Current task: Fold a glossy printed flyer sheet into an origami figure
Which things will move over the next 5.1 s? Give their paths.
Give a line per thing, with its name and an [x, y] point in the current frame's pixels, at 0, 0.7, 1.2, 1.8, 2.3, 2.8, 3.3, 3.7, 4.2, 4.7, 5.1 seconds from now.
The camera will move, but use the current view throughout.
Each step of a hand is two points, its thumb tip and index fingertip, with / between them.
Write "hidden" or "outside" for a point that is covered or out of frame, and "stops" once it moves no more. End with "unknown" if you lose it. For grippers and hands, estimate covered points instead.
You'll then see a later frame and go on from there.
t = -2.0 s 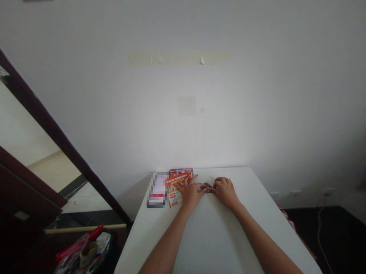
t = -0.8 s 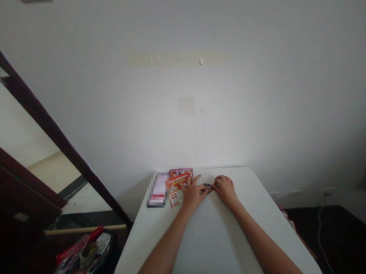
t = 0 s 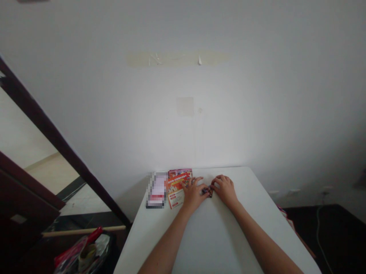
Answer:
right hand: [212, 186]/[212, 184] [214, 184]/[213, 182] [211, 188]/[211, 186] [211, 187]/[211, 185] [211, 187]/[212, 182] [214, 185]/[212, 179] [213, 186]/[211, 184] [212, 186]/[211, 185] [211, 190]/[211, 185] [211, 193]/[211, 185] [212, 190]/[211, 185]

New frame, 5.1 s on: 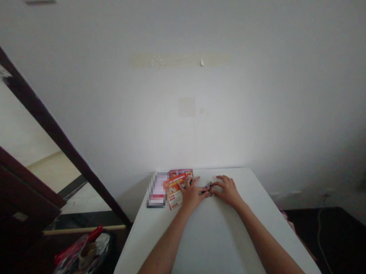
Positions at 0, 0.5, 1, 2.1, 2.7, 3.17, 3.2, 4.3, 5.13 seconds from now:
right hand: [213, 191]/[212, 186] [213, 190]/[212, 186] [212, 194]/[212, 185] [214, 188]/[212, 187] [214, 184]/[212, 182] [212, 188]/[210, 183] [212, 189]/[210, 183] [212, 197]/[209, 194] [210, 199]/[208, 195]

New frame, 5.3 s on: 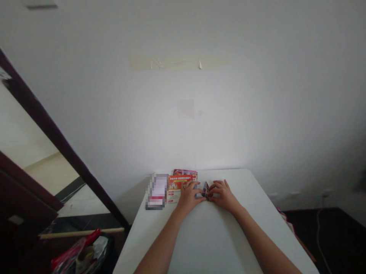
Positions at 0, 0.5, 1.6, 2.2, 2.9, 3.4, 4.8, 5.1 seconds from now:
right hand: [209, 200]/[208, 196] [209, 197]/[208, 196] [211, 193]/[211, 193] stops

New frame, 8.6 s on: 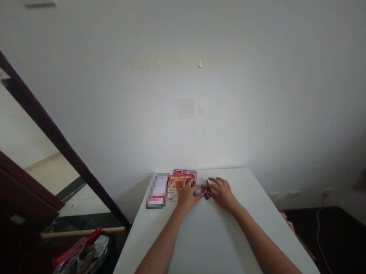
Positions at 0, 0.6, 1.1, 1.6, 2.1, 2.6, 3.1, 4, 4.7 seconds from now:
right hand: [210, 193]/[206, 187] [210, 192]/[206, 189] [209, 193]/[205, 191] [209, 193]/[205, 189] [209, 193]/[204, 186] [209, 193]/[205, 187] [210, 189]/[209, 190] [212, 196]/[208, 194] [210, 195]/[210, 195]

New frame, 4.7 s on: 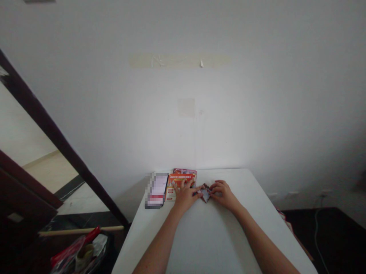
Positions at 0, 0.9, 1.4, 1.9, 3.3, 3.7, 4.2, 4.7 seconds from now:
right hand: [210, 195]/[210, 196] [212, 189]/[210, 189] [214, 193]/[210, 191] [212, 192]/[207, 185] [210, 189]/[207, 183] [211, 191]/[208, 185] stops

